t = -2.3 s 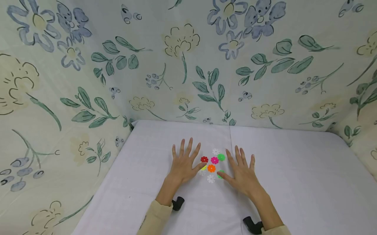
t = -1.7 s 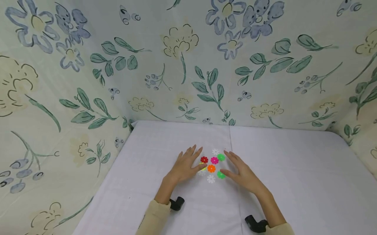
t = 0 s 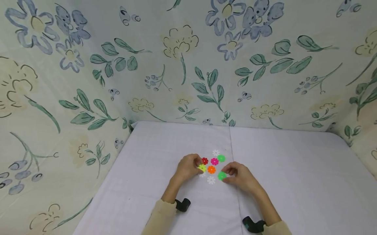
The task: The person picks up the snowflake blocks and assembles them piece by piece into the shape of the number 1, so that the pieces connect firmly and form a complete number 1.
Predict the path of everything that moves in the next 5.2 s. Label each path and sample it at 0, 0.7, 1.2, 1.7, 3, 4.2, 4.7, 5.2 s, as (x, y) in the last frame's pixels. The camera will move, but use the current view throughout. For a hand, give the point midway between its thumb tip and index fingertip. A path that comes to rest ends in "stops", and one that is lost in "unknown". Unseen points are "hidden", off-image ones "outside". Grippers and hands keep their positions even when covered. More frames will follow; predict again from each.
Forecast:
yellow snowflake block: (202, 168) (205, 167) (208, 165) (213, 164) (212, 162) (212, 161) (209, 162) (209, 162)
green snowflake block: (222, 176) (222, 172) (222, 165) (220, 162) (218, 160) (218, 160) (216, 161) (215, 162)
left hand: (205, 169) (207, 167) (212, 166) (215, 165) (216, 162) (216, 161) stops
right hand: (226, 176) (225, 172) (227, 166) (225, 163) (224, 162) (223, 161) (221, 162) (220, 163)

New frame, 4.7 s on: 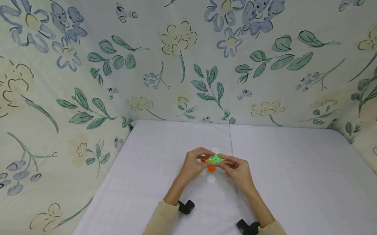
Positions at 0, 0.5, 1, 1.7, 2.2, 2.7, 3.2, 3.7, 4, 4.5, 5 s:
yellow snowflake block: (209, 161) (209, 161) (207, 161) (200, 159) stops
green snowflake block: (216, 160) (215, 160) (214, 160) (207, 158) stops
left hand: (218, 160) (219, 161) (219, 161) (212, 159) stops
right hand: (221, 161) (220, 161) (220, 161) (220, 164) (217, 174) (215, 179) (215, 181) (214, 180) (215, 181) (214, 180) (214, 174)

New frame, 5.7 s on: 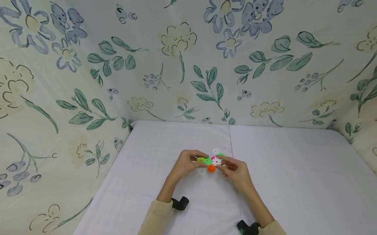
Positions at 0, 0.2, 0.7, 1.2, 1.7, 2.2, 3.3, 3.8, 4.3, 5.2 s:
yellow snowflake block: (201, 160) (201, 160) (202, 160) (202, 159) (203, 159) (203, 159) (201, 160) (200, 160) (193, 158) (194, 160)
green snowflake block: (208, 161) (209, 161) (210, 162) (210, 161) (210, 162) (211, 162) (207, 160) (206, 161) (200, 158) (200, 160)
white snowflake block: (217, 161) (217, 161) (217, 161) (217, 161) (217, 162) (217, 162) (214, 161) (213, 161) (206, 159) (207, 161)

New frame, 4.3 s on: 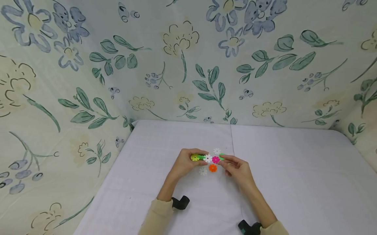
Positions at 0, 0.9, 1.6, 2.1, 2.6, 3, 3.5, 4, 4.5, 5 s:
orange snowflake block: (213, 168) (213, 168) (214, 172) (214, 172) (217, 164) stops
right hand: (223, 161) (216, 168) (217, 173) (220, 171) (222, 163) stops

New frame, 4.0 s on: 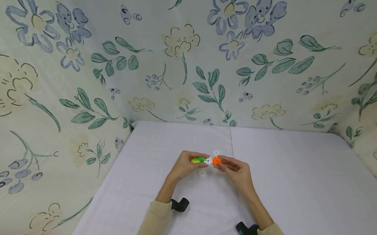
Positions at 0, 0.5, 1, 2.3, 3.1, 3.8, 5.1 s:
green snowflake block: (201, 159) (202, 159) (202, 160) (202, 159) (203, 161) (200, 162) (192, 160)
white snowflake block: (209, 161) (209, 161) (209, 162) (208, 162) (210, 161) (206, 164) (199, 161)
orange snowflake block: (217, 161) (216, 161) (216, 162) (215, 162) (216, 162) (213, 164) (205, 161)

